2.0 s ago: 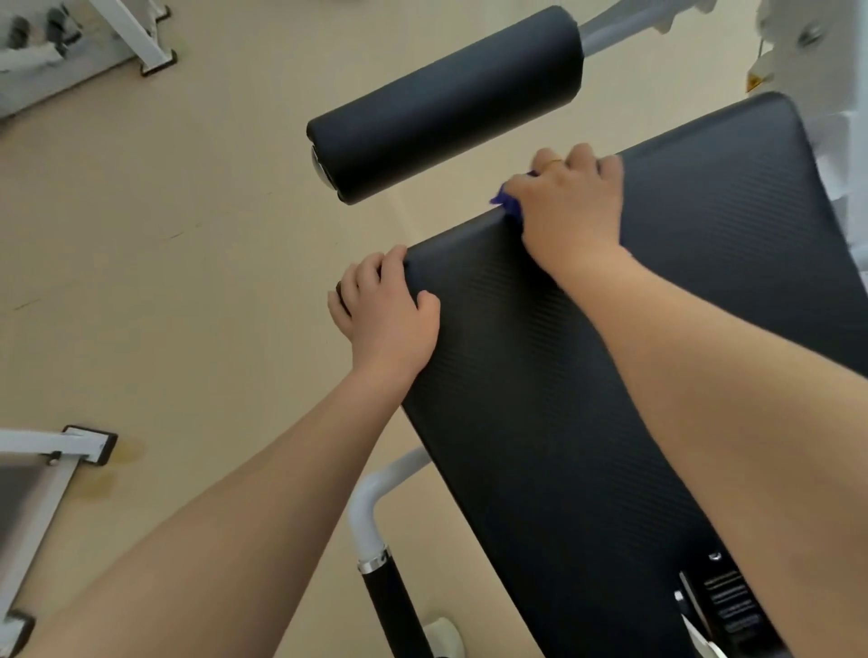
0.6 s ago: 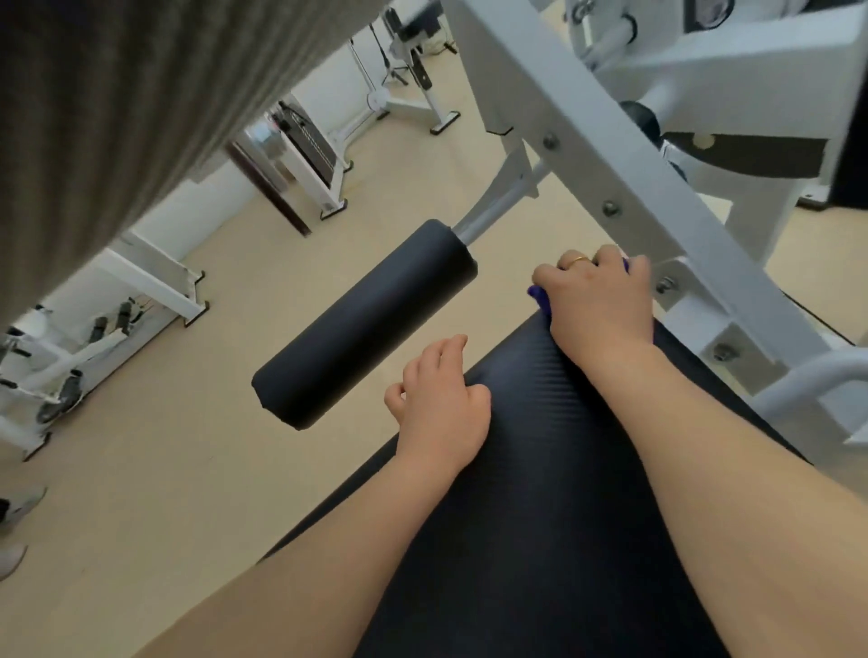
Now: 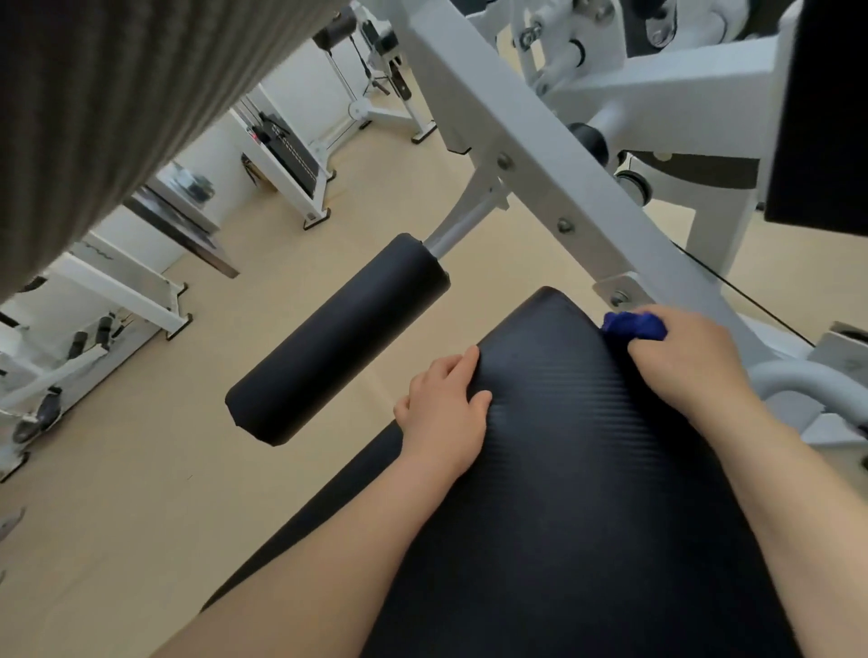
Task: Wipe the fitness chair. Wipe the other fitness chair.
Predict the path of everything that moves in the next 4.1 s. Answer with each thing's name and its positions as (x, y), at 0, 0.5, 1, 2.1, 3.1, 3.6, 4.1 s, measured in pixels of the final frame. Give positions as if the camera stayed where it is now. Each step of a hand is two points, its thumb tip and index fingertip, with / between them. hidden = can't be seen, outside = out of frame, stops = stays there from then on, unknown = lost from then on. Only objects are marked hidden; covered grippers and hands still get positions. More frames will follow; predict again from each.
blue towel: (633, 327) (757, 467) outside (585, 488) outside outside outside
left hand: (484, 380)/(476, 333) (507, 406)/(486, 357) outside/(512, 616) (344, 601)/(366, 531) outside outside outside
right hand: (645, 346)/(611, 337) (775, 498)/(716, 454) outside (596, 529)/(610, 455) outside outside outside

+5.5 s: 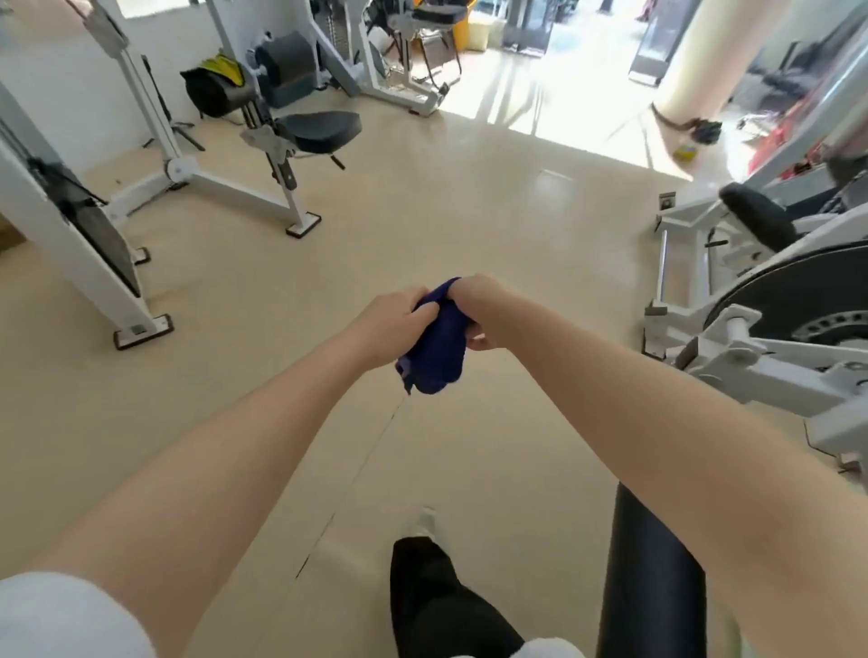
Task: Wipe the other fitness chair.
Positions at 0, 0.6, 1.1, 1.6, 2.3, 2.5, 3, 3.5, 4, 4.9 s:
blue towel: (437, 343) (550, 153) (645, 110) (752, 99) (790, 156) (780, 179) (781, 213) (781, 213) (782, 219) (790, 234)
left hand: (433, 301)/(439, 317) (569, 113)/(569, 126) (654, 96)/(653, 99) (765, 76)/(767, 83) (789, 152)/(783, 163) (778, 180)/(771, 177) (760, 199)/(767, 202) (762, 196)/(770, 198) (760, 198)/(764, 204) (760, 198)/(759, 205)
right hand: (448, 305)/(452, 306) (577, 128)/(561, 125) (672, 121)/(657, 138) (789, 81)/(755, 95) (794, 144)/(798, 152) (777, 176)/(788, 179) (780, 211)/(782, 214) (777, 212)/(783, 212) (777, 219)/(784, 218) (788, 235)/(795, 232)

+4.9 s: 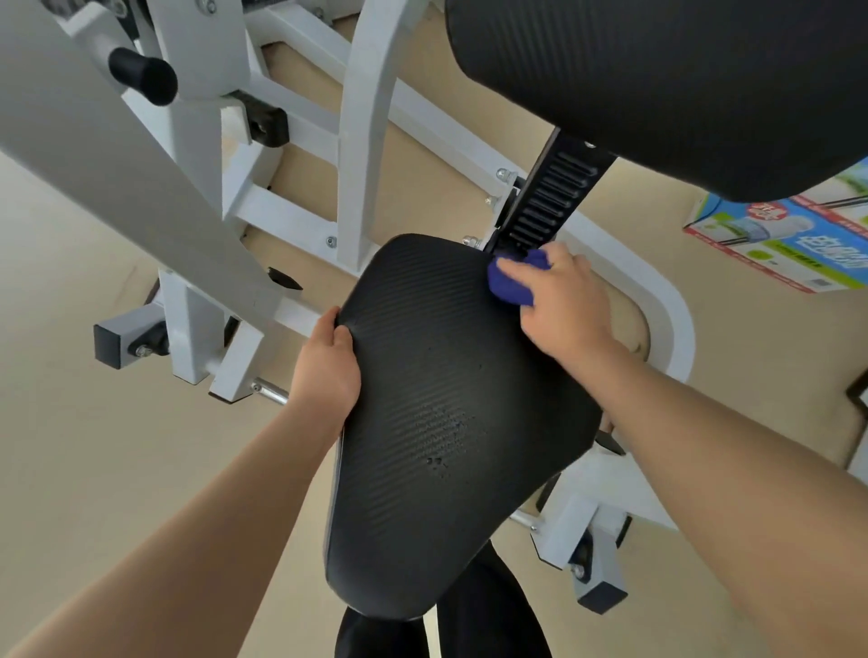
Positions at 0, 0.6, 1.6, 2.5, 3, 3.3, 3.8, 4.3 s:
blue towel: (514, 278) (581, 310) (469, 312) (357, 432) (371, 510) (476, 377) (517, 418) (417, 522)
left hand: (335, 324)/(338, 301) (377, 356)/(342, 324) (324, 348)/(346, 371) (284, 394)/(321, 380) (268, 467)/(320, 443) (287, 502)/(319, 457) (316, 516)/(350, 482) (334, 552)/(348, 521)
right hand: (525, 297)/(501, 252) (596, 330)/(571, 278) (478, 326)/(449, 279) (358, 448)/(310, 419) (370, 556)/(321, 517) (473, 384)/(468, 340) (511, 426)/(514, 374) (438, 551)/(397, 498)

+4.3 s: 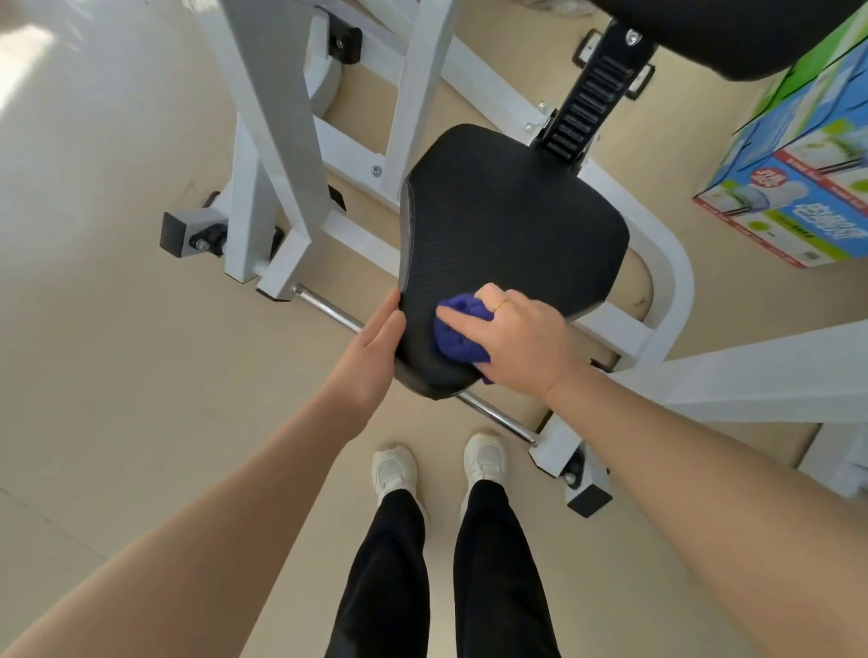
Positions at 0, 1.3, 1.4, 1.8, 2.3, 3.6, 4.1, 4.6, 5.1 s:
blue towel: (462, 330) (613, 308) (634, 292) (635, 261) (600, 190) (370, 196) (375, 279) (378, 309) (367, 333)
left hand: (408, 315)/(423, 287) (475, 261)/(477, 225) (475, 261)/(475, 228) (478, 212)/(454, 191) (429, 158)/(411, 155) (313, 208)/(347, 215) (316, 232)/(333, 228) (344, 202)/(392, 230) (331, 225)/(379, 257)
right hand: (476, 355)/(449, 308) (616, 302)/(627, 293) (639, 294)/(636, 273) (631, 272)/(628, 262) (601, 197)/(591, 192) (371, 236)/(377, 243) (377, 285)/(390, 279) (379, 311)/(381, 312) (362, 339)/(372, 331)

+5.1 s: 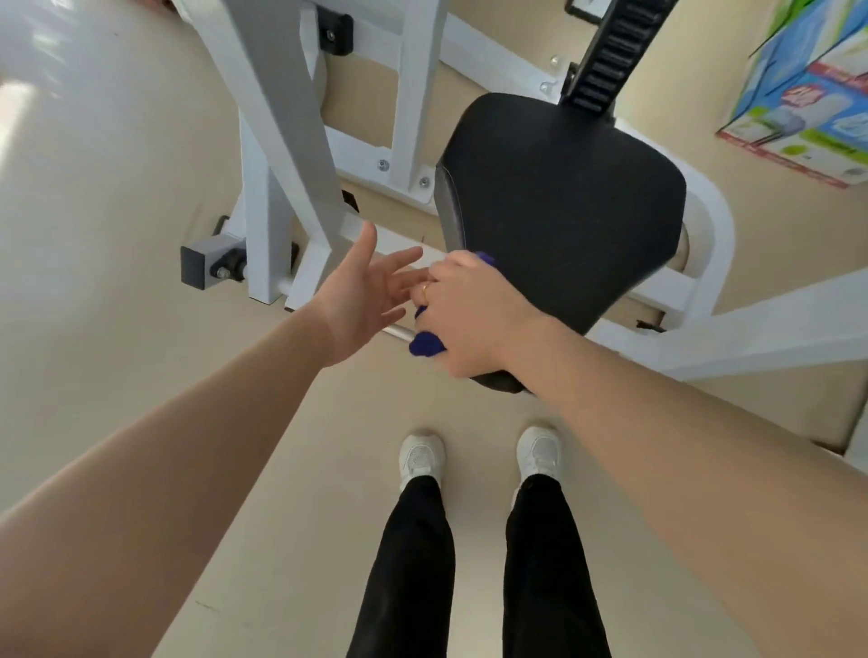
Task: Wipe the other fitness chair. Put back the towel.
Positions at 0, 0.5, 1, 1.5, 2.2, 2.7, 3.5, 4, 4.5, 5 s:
blue towel: (431, 335) (583, 363) (638, 294) (605, 382) hidden hidden hidden hidden hidden hidden
left hand: (377, 228)/(426, 254) (461, 312)/(476, 304) (469, 292)/(473, 299) (513, 229)/(517, 253) unknown
right hand: (429, 343)/(434, 333) (585, 341)/(586, 338) (655, 281)/(658, 272) (609, 374)/(588, 345) unknown

